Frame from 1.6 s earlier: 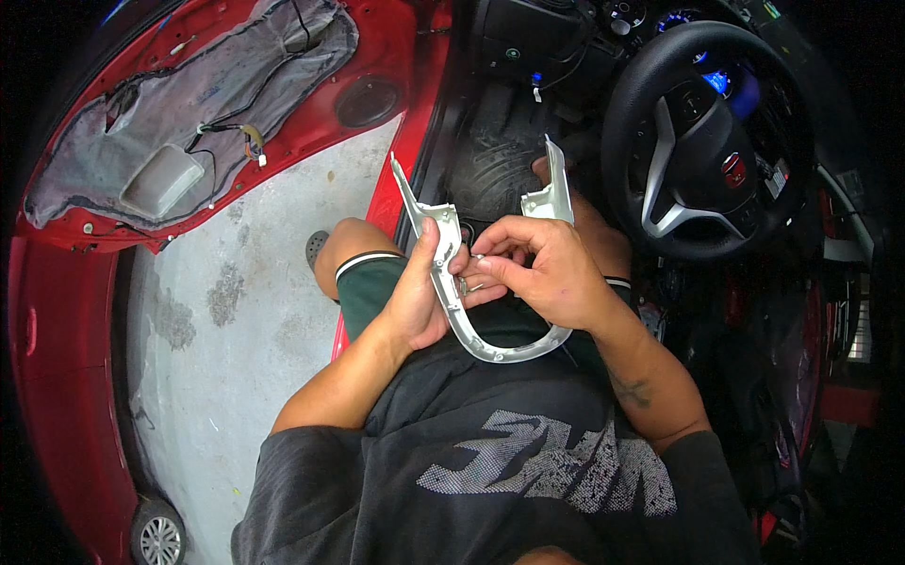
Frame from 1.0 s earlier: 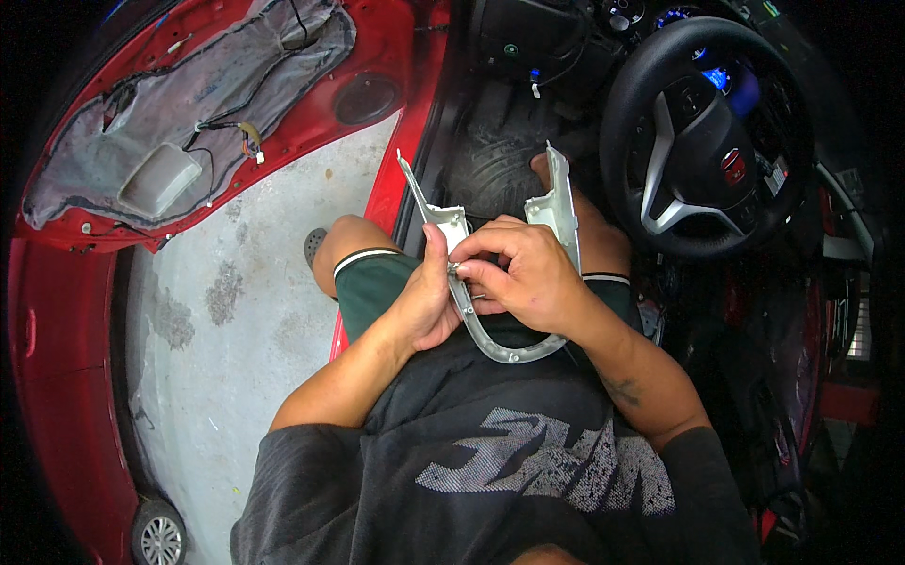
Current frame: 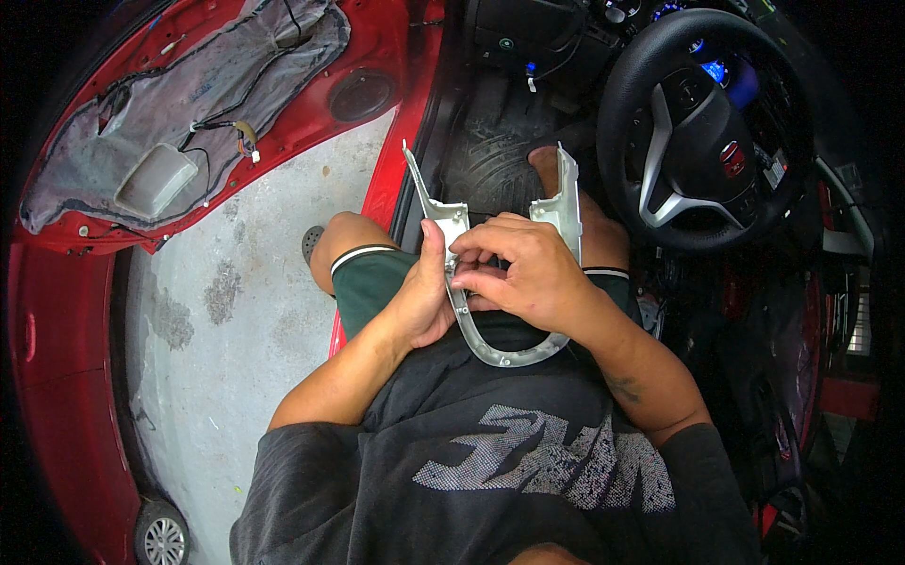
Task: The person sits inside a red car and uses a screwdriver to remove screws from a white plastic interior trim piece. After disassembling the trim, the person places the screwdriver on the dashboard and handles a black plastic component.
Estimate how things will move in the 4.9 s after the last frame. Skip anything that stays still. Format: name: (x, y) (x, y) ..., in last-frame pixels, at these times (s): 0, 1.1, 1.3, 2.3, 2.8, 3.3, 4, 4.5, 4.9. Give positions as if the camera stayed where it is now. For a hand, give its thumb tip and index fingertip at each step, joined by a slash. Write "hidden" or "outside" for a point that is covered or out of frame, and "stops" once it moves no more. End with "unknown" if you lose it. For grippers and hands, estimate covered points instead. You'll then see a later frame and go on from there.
left hand: (415, 216)/(497, 245) (421, 221)/(495, 253) (424, 216)/(493, 249) (426, 221)/(490, 245) (403, 210)/(456, 271) (403, 212)/(455, 271) (410, 210)/(455, 273) (425, 210)/(459, 275) (405, 206)/(434, 263)
right hand: (463, 281)/(463, 254) (470, 274)/(467, 256) (471, 278)/(467, 262) (474, 286)/(474, 265) (490, 295)/(485, 279) (487, 298)/(479, 280) (493, 299)/(485, 286) (494, 303)/(491, 290) (518, 320)/(504, 307)

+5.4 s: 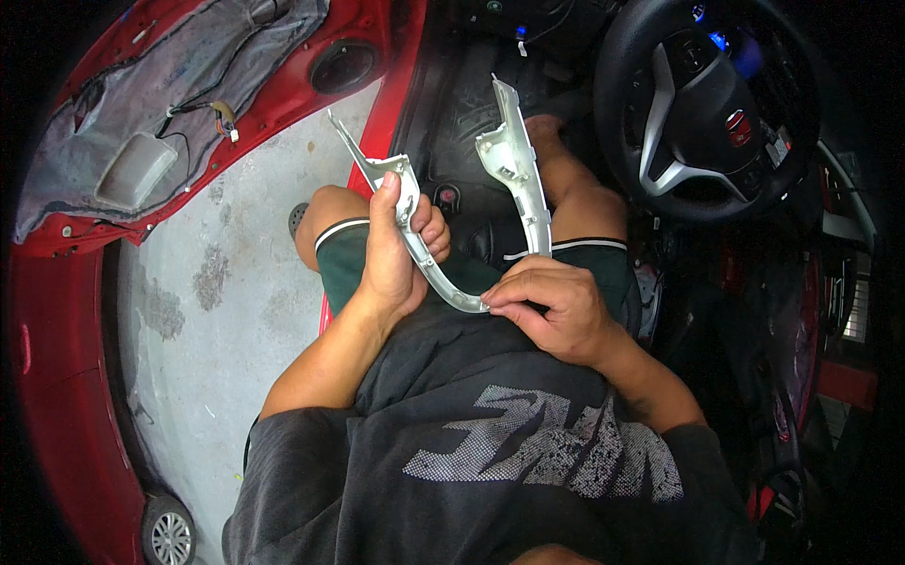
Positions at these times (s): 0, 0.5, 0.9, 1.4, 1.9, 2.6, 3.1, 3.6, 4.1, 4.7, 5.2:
small silver screw: hidden hidden hidden hidden hidden hidden hidden (579, 236) (530, 284) stops
left hand: (377, 170)/(413, 230) (378, 172)/(412, 231) (381, 174)/(415, 233) (378, 173)/(414, 231) (371, 173)/(421, 231) (388, 176)/(435, 241) (389, 184)/(435, 240) (393, 177)/(422, 234) (383, 174)/(412, 228) stops
right hand: (499, 309)/(495, 300) (494, 320)/(490, 309) (487, 330)/(501, 308) (486, 334)/(505, 307) (481, 342)/(502, 314) (471, 264)/(473, 246) (471, 263)/(458, 245) (571, 248)/(569, 226) (539, 290)/(535, 279) (539, 291)/(535, 278) (526, 291)/(540, 283)

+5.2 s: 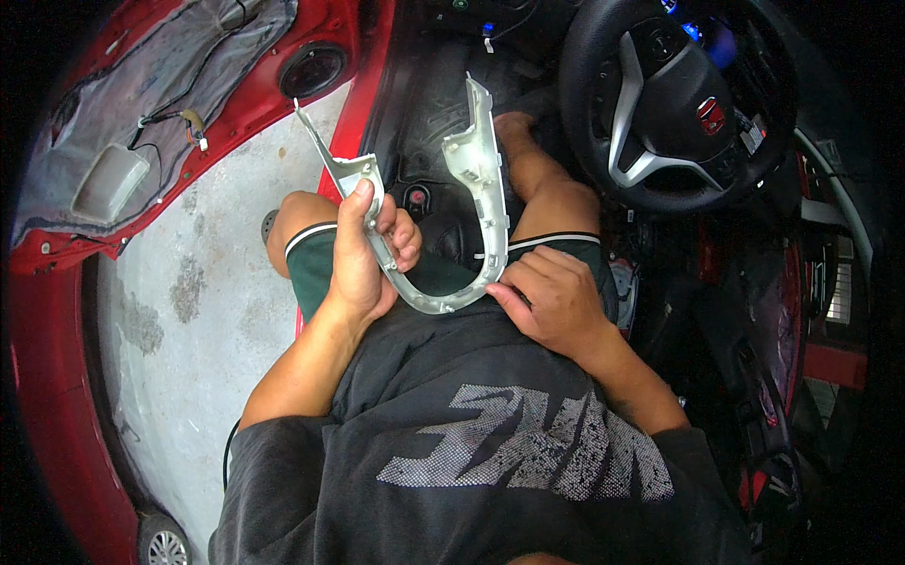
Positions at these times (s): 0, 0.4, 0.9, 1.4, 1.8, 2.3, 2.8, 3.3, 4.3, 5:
small silver screw: hidden hidden hidden hidden hidden hidden hidden hidden (501, 222) (580, 205)
left hand: (351, 178)/(381, 231) (356, 179)/(383, 231) (355, 180)/(382, 231) (356, 179)/(382, 229) (357, 179)/(382, 228) (361, 180)/(388, 232) (361, 181)/(402, 240) (358, 192)/(402, 239) (369, 183)/(405, 243) (371, 185)/(406, 248)
right hand: (497, 291)/(510, 282) (496, 302)/(510, 284) (493, 294)/(516, 279) (493, 287)/(510, 271) (488, 281)/(509, 268) (477, 287)/(511, 275) (445, 263)/(446, 244) (439, 253)/(436, 238) (504, 226)/(509, 225) (586, 208)/(582, 196)

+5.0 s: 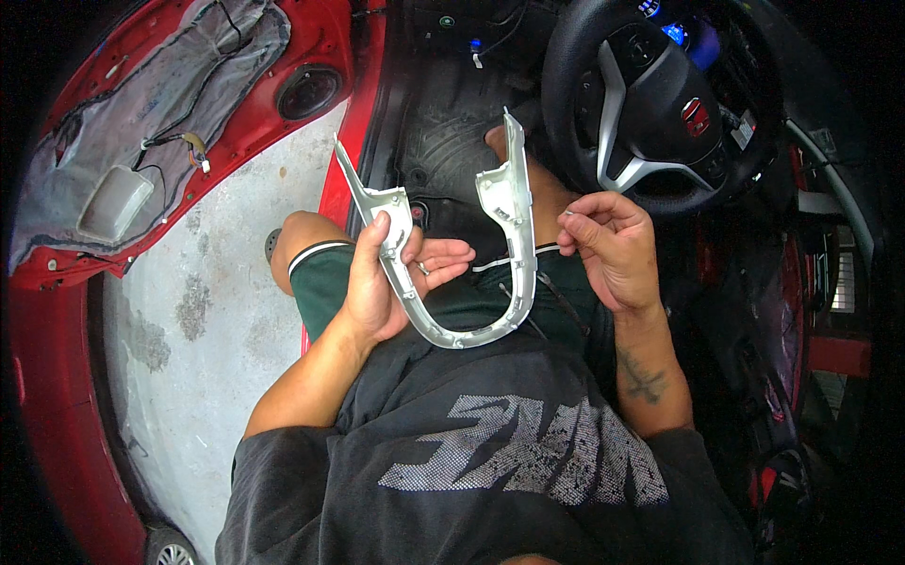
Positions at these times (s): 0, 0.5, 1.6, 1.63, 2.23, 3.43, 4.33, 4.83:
small silver screw: (568, 215) (575, 210) (524, 225) (524, 224) (518, 225) hidden (522, 233) hidden
left hand: (367, 205)/(403, 264) (370, 208)/(403, 264) (379, 213)/(409, 266) stops
right hand: (575, 218)/(571, 206) (579, 221)/(573, 203) (537, 233)/(532, 223) (536, 232)/(532, 222) (529, 232)/(528, 221) (524, 241)/(532, 227) (520, 246)/(531, 225) (447, 290)/(449, 268)

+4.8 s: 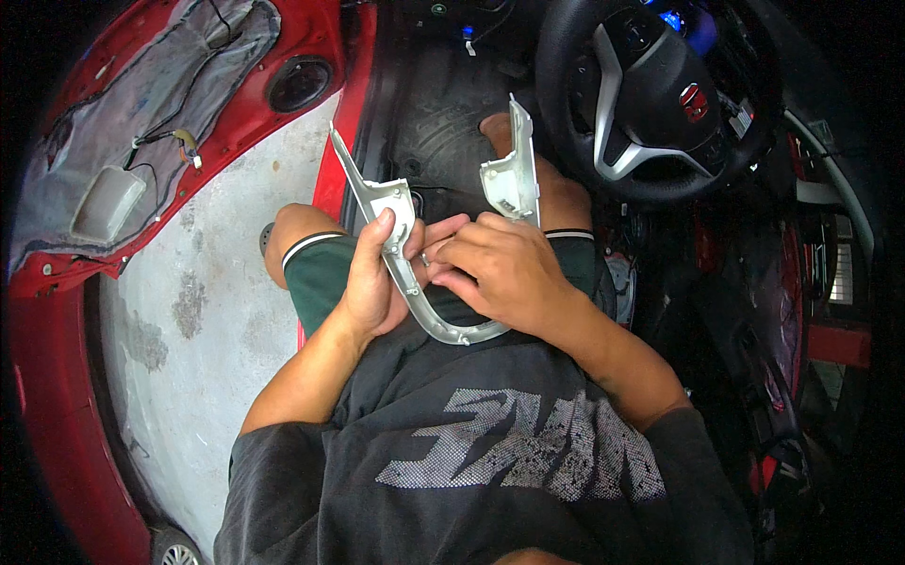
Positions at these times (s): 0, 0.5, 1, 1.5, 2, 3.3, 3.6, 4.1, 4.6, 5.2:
white U-shaped plastic trim piece: (414, 297) (419, 300) (454, 324) (452, 327) (451, 328) (452, 327) (452, 330) (449, 330) (452, 327) (446, 339)
small silver screw: hidden hidden (529, 188) (501, 189) (497, 187) hidden (498, 190) (492, 189) hidden hidden
left hand: (380, 205)/(413, 258) (382, 211)/(416, 258) (423, 222)/(431, 271) (423, 228)/(427, 268) (428, 235)/(426, 260) (429, 232)/(431, 268) (429, 234)/(426, 256) (430, 235)/(427, 256) (429, 233)/(428, 253) (333, 229)/(403, 255)
right hand: (445, 280)/(447, 258) (443, 261)/(432, 245) (536, 195)/(533, 181) (514, 195)/(508, 186) (506, 193)/(503, 183) (501, 188)/(516, 194) (501, 197)/(512, 192) (489, 196)/(508, 198) (489, 191)/(513, 190) (491, 216)/(496, 191)

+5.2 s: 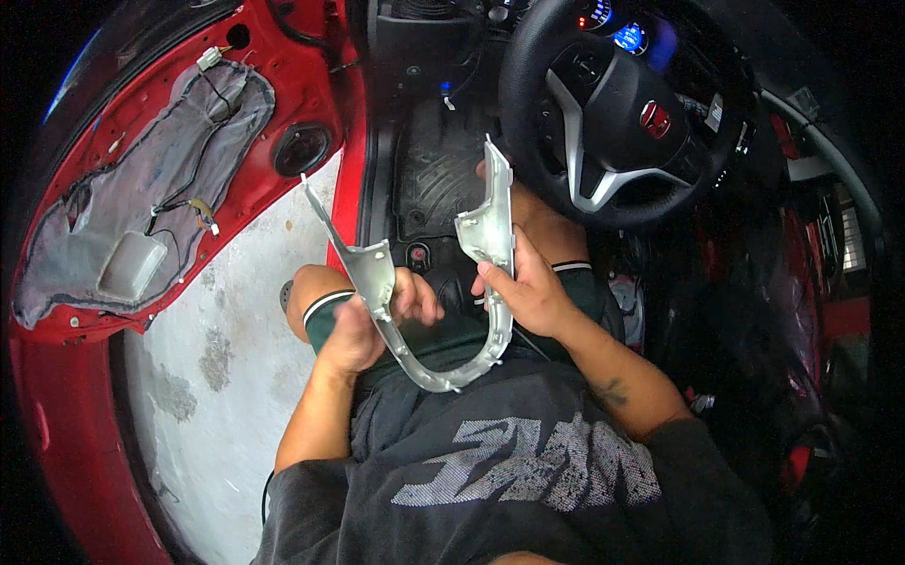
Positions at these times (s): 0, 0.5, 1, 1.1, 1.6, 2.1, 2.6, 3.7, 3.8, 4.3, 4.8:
white U-shaped plastic trim piece: (452, 379) (432, 379) (401, 404) (382, 398) (373, 397) (389, 398) (396, 394) (398, 397) (398, 397) (399, 387) (403, 380)
yellow and black screwdriver: (533, 344) (533, 344) (533, 344) (533, 344) (567, 365) (575, 300) (567, 297) (573, 297) (571, 297) (550, 286) (551, 287)
left hand: (338, 294)/(403, 309) (393, 216)/(438, 205) (385, 226)/(429, 208) (362, 219)/(405, 198) (391, 234)/(419, 207) (405, 255)/(427, 218) (429, 271)/(442, 237) (441, 275)/(448, 243) (443, 277)/(446, 242) (440, 282)/(431, 240) (442, 286)/(437, 244)
right hand: (481, 263)/(485, 239) (450, 273)/(448, 247) (556, 309)/(560, 298) (582, 347)/(584, 339) (594, 385)/(584, 369) (619, 327)/(618, 295) (611, 324)/(609, 296) (619, 322)/(615, 295) (622, 319)/(620, 288) (611, 312)/(622, 290) (609, 300)/(619, 277)

